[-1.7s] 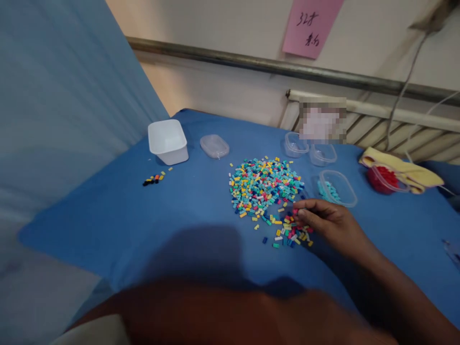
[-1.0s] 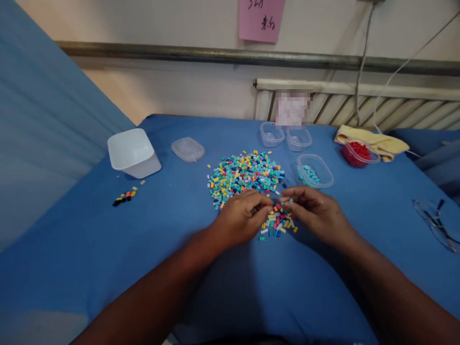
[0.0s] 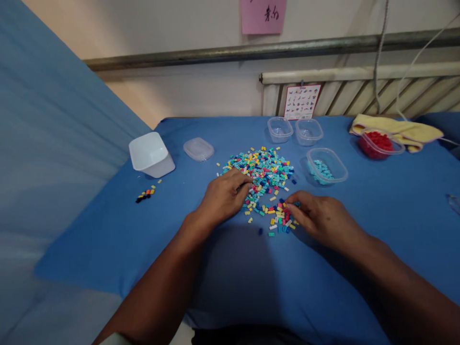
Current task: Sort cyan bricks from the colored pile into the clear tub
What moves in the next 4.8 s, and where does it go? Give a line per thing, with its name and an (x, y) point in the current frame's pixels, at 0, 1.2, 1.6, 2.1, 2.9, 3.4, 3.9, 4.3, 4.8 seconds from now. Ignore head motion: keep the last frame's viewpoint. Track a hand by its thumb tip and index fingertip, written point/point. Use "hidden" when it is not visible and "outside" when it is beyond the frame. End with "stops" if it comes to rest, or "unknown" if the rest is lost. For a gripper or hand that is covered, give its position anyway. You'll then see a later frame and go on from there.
small bunch of cyan bricks: hidden hidden hidden hidden hidden hidden hidden (270, 191) (304, 170)
left hand: (251, 186)/(254, 185) (250, 200)/(253, 199) (252, 202)/(255, 200) (253, 204)/(254, 204) (253, 212)/(253, 210) (259, 204)/(256, 206) (257, 204)/(261, 204) (268, 195)/(272, 192) (270, 202)/(279, 198)
right hand: (291, 206)/(289, 205) (262, 203)/(255, 200) (273, 199)/(265, 197) (269, 203)/(266, 203) (270, 208)/(267, 211) (274, 202)/(269, 206) (270, 204)/(266, 205) (269, 191)/(267, 187) (272, 209)/(268, 194)

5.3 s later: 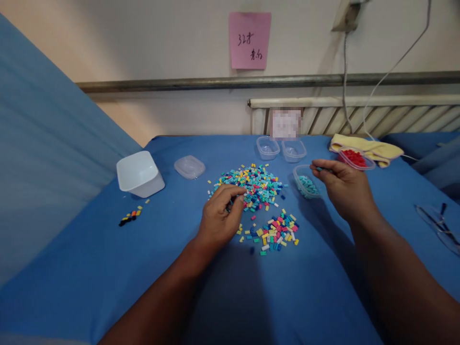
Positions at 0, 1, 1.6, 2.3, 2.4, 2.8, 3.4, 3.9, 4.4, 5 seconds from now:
small bunch of cyan bricks: hidden hidden hidden hidden hidden hidden hidden (270, 210) (266, 224) (261, 222)
left hand: (242, 198)/(247, 194) (239, 198)/(245, 193) (241, 200)/(246, 195) (261, 219)/(263, 219) (264, 217)/(265, 215) (264, 220)/(262, 223) (233, 197)/(235, 202) (226, 234)/(231, 237) (236, 227)/(234, 235) (258, 223)/(263, 219)
right hand: (313, 172)/(309, 164) (286, 210)/(272, 208) (276, 200)/(266, 196) (281, 208)/(276, 209) (281, 206)/(277, 207) (278, 209)/(277, 214) (270, 209)/(269, 212) (271, 215)/(272, 218) (266, 229)/(270, 234) (260, 230)/(253, 218)

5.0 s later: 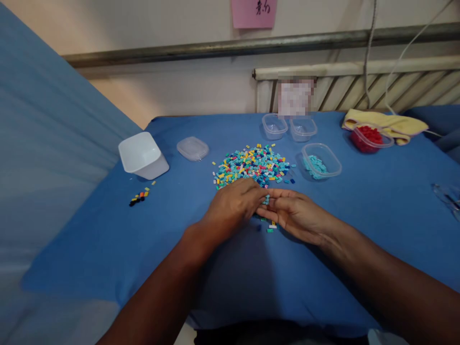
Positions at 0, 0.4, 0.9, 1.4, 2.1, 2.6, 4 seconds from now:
small bunch of cyan bricks: (267, 200) (273, 198) (274, 189) hidden hidden hidden hidden
cyan brick: hidden hidden hidden hidden hidden (275, 189) (297, 158)
left hand: (264, 201)/(269, 197) (266, 200)/(276, 182) (266, 201)/(274, 172) (282, 232)/(290, 223) (274, 213)/(275, 212) (299, 255)/(281, 250) (344, 320)/(328, 312)
right hand: (265, 207)/(258, 196) (270, 205)/(264, 190) (274, 188)/(269, 181) (328, 157)/(317, 148) (275, 201)/(264, 187) (282, 194)/(275, 193) (300, 162)/(296, 159)

